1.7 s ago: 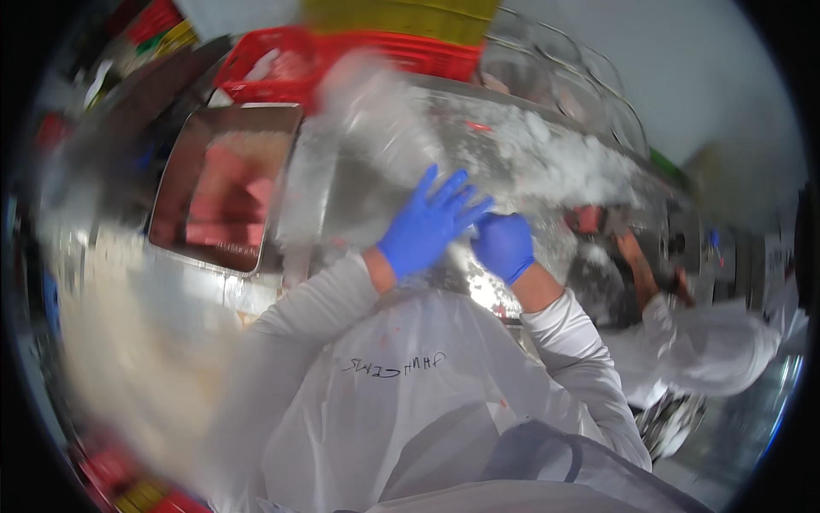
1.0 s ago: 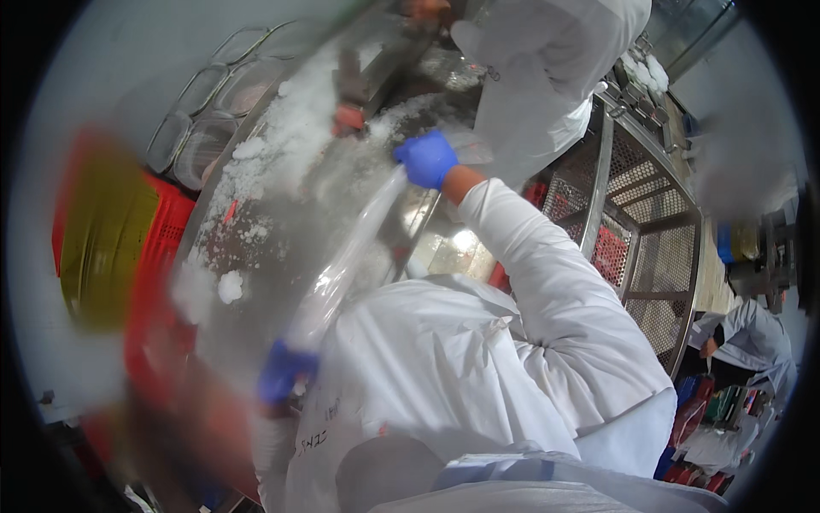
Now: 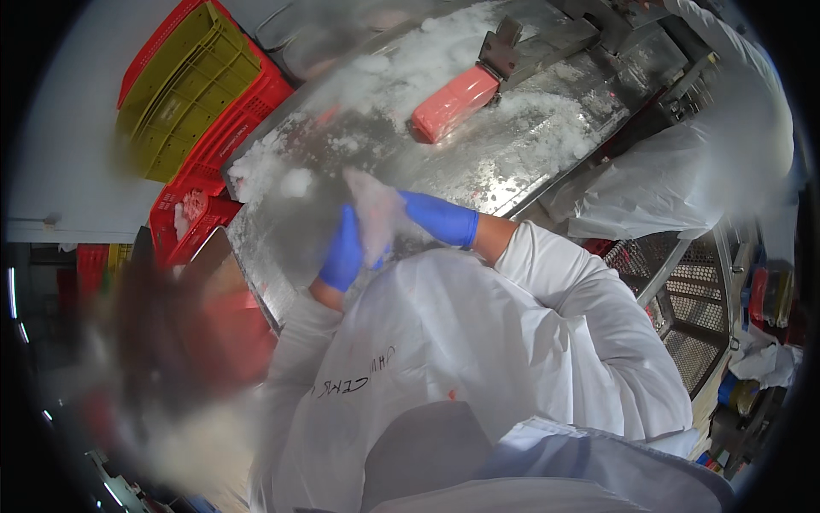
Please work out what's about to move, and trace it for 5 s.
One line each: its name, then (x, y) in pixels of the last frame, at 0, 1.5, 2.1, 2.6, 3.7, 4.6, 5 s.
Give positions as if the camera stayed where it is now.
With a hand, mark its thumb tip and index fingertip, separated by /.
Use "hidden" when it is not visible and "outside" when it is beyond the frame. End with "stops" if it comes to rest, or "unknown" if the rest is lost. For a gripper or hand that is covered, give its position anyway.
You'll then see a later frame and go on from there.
long pink meat block: (454, 104) (458, 95) (465, 104) (425, 144) (352, 218) (203, 340) (203, 340)
clear plastic sleeve: hidden hidden hidden hidden (399, 200) (290, 270) (300, 146)
left hand: (358, 221)/(369, 215) (440, 97)/(434, 100) (458, 121)/(454, 129) (359, 216)/(364, 206) (338, 244)/(325, 219) (342, 220)/(329, 204) (227, 200)/(205, 200)
right hand: (395, 224)/(371, 195) (475, 118)/(466, 131) (474, 119)/(461, 119) (386, 213)/(385, 220) (478, 136)/(476, 145) (376, 227)/(361, 195) (357, 166)/(350, 145)

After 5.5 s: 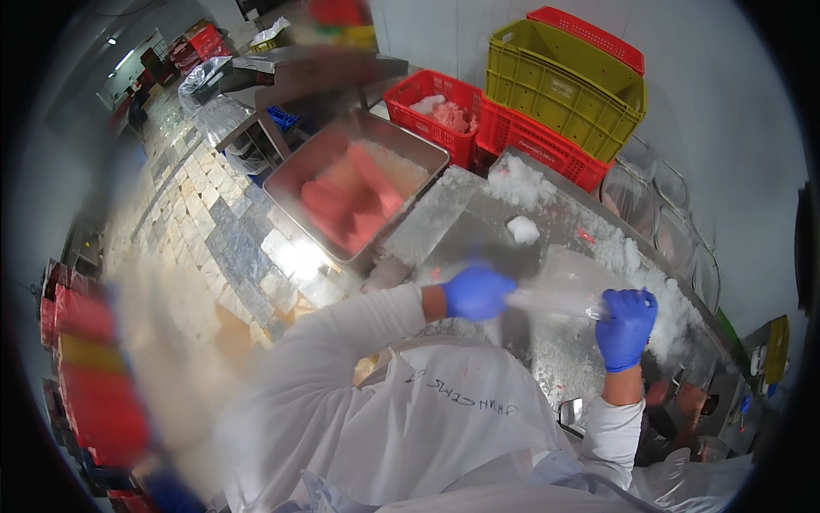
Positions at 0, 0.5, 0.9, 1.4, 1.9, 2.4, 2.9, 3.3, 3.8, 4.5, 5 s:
clear plastic sleeve: (557, 301) (485, 255) (510, 268) (521, 332) (527, 324) (714, 354) hidden hidden hidden hidden hidden
long pink meat block: hidden (629, 347) (629, 347) (629, 347) (629, 347) (629, 347) (629, 347) (682, 323) (657, 327) (579, 314) (535, 285)
left hand: (499, 307)/(498, 302) (448, 198)/(466, 204) (464, 270)/(527, 278) (536, 330)/(528, 332) (517, 320)/(528, 305) (557, 332)/(579, 311) (554, 343)/(558, 338) (618, 326)/(619, 315) (631, 350)/(617, 345) (514, 291)/(520, 288) (499, 299)/(514, 269)
right hand: (611, 309)/(607, 296) (541, 341)/(545, 332) (527, 338)/(530, 327) (516, 334)/(538, 300) (520, 347)/(522, 331) (700, 362)/(717, 352) (613, 374)/(608, 372) (654, 380)/(654, 370) (620, 356)/(616, 350) (539, 328)/(533, 325) (597, 341)/(590, 339)

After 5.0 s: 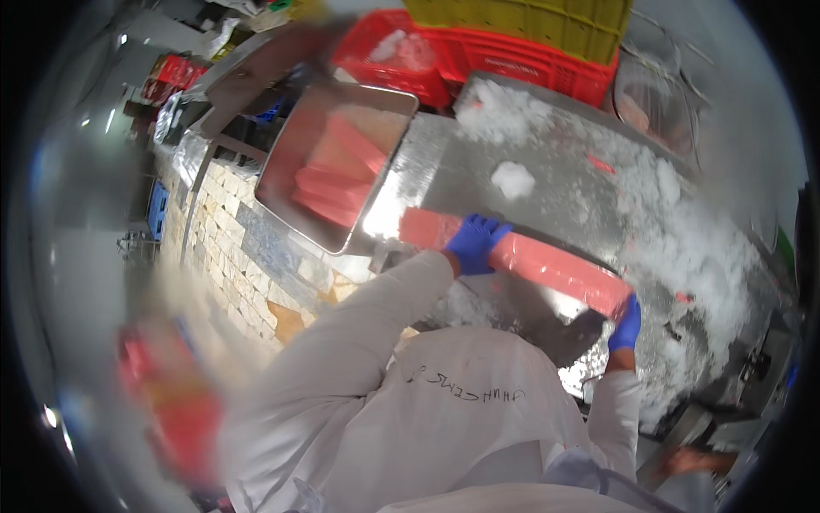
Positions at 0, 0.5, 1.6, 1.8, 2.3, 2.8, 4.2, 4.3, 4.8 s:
long pink meat block: (525, 258) (517, 268) (433, 224) (322, 187) (325, 196) hidden hidden hidden hidden
clear plastic sleeve: (538, 262) (532, 275) (464, 243) (382, 207) (498, 280) (485, 257) hidden hidden hidden
left hand: (496, 267)/(509, 227) (485, 273)/(506, 231) (449, 257)/(460, 219) (424, 223)/(422, 190) (456, 232)/(459, 226) (414, 219)/(427, 200) (554, 317)/(569, 311) (564, 327)/(578, 322) (656, 275)/(651, 265)
right hand: (632, 295)/(625, 290) (609, 346)/(611, 336) (540, 279)/(538, 280) (420, 231)/(423, 228) (562, 396)/(569, 366) (590, 334)/(589, 329) unknown

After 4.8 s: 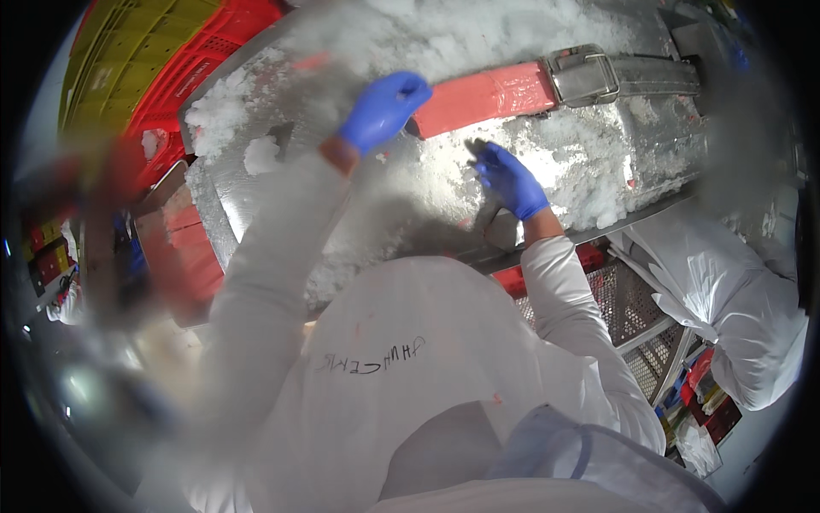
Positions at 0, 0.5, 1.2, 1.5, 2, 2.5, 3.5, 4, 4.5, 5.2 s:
long pink meat block: (484, 99) (496, 117) (372, 169) (296, 216) (284, 229) (280, 231) (308, 212) (307, 213) (296, 214) (187, 305)
clear plastic sleeve: hidden hidden hidden (334, 197) (320, 201) (311, 208) (323, 208) (351, 202) (329, 199) (226, 263)
left hand: (427, 93)/(422, 87) (492, 124)/(477, 117) (312, 228)/(317, 195) (310, 232)/(286, 192) (311, 234)/(283, 194) (297, 241)/(268, 205) (299, 236)/(275, 200) (293, 241)/(266, 208) (293, 235)/(273, 208) (275, 246)/(265, 227)
right hand: (502, 153)/(483, 142) (489, 132)/(479, 122) (344, 258)/(347, 242) (436, 127)/(446, 105) (416, 194)/(421, 142) (394, 197)/(400, 170) (454, 118)/(455, 111) (512, 161)/(518, 157) (436, 197)/(444, 185) (282, 253)/(276, 245)

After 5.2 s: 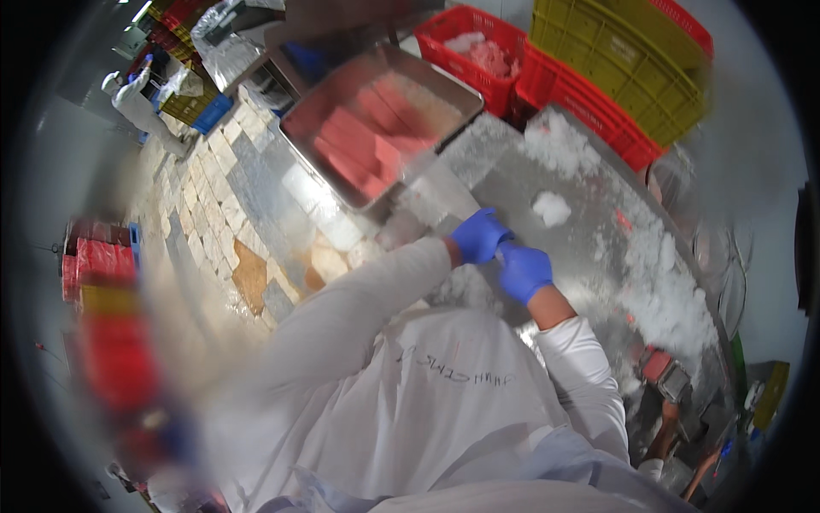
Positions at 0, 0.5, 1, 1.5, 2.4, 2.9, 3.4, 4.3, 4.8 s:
clear plastic sleeve: (455, 199) (530, 268) (554, 321) (515, 303) (551, 346) (591, 375) hidden hidden hidden
long pink meat block: (655, 366) (655, 366) (655, 366) (655, 366) (655, 366) (655, 366) (655, 366) (649, 349) (647, 352)
left hand: (494, 250)/(510, 235) (488, 232)/(491, 231) (440, 327)/(448, 320) (456, 261)/(465, 247) (539, 361)/(556, 341) (565, 363)/(586, 347) (544, 232)/(558, 209) (648, 339)/(644, 331) (629, 352)/(619, 349)
right hand: (506, 265)/(505, 254) (601, 333)/(601, 328) (681, 343)/(683, 339) (594, 344)/(600, 339) (548, 354)/(567, 338) (581, 383)/(605, 366) (761, 397)/(767, 393) (627, 362)/(622, 355) (625, 356)/(618, 335)

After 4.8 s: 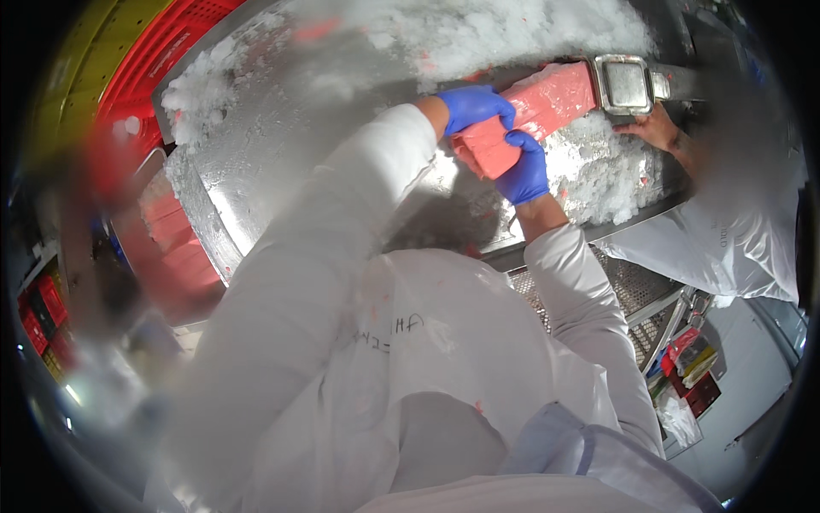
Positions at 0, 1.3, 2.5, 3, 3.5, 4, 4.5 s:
long pink meat block: (525, 118) (310, 241) (153, 354) stops
clear plastic sleeve: hidden (392, 183) (263, 242) (449, 266) (271, 320) (241, 321) (277, 354)
left hand: (510, 124)/(503, 120) (321, 221)/(307, 188) (291, 230)/(281, 218) (358, 353)/(333, 372) (237, 318)/(230, 305) (185, 424)/(184, 402) (270, 434)/(243, 394)
right hand: (510, 138)/(477, 117) (550, 165)/(539, 160) (420, 259)/(415, 181) (362, 237)/(348, 189) (325, 324)/(301, 322) (403, 244)/(390, 229) (359, 332)/(336, 297)

